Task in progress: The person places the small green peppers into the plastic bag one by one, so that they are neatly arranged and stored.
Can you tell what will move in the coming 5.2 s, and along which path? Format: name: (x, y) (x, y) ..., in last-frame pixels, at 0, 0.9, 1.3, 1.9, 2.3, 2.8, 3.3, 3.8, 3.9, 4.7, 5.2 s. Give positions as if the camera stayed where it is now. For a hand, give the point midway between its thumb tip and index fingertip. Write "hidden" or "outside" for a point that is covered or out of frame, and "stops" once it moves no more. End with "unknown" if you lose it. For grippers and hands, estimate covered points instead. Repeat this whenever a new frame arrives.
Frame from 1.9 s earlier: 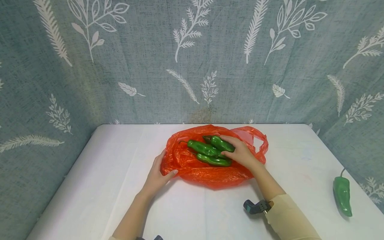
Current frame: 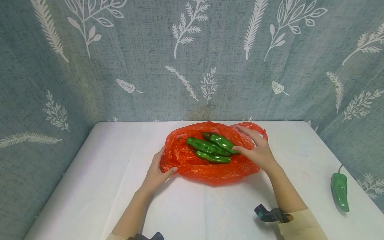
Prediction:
right hand: (230, 138) (252, 138) (265, 139) (289, 140) (304, 142) (324, 145) (344, 148) (354, 155) (353, 156) (343, 166) (339, 170)

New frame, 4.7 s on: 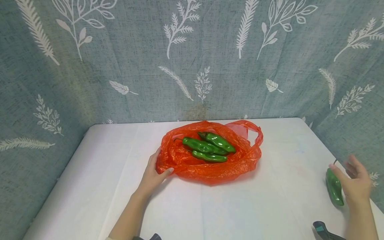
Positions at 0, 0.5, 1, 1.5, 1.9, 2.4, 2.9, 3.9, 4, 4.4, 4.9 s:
green pepper with long thin stem: (334, 186) (334, 186) (334, 186) (333, 184) (333, 184) (329, 182) (325, 181) (324, 175) (323, 175) (321, 172) (317, 168)
right hand: (337, 161) (333, 165) (332, 169) (327, 170) (327, 170) (323, 166) (319, 165) (316, 159) (315, 159) (313, 155) (306, 152)

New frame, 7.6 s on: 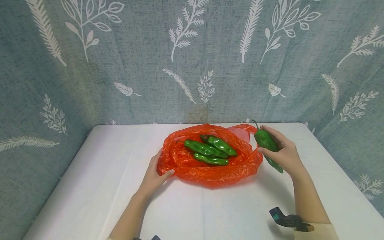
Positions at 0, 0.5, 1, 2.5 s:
green pepper with long thin stem: (268, 149) (257, 146) (246, 145) (215, 147)
right hand: (254, 137) (243, 136) (232, 136) (205, 144)

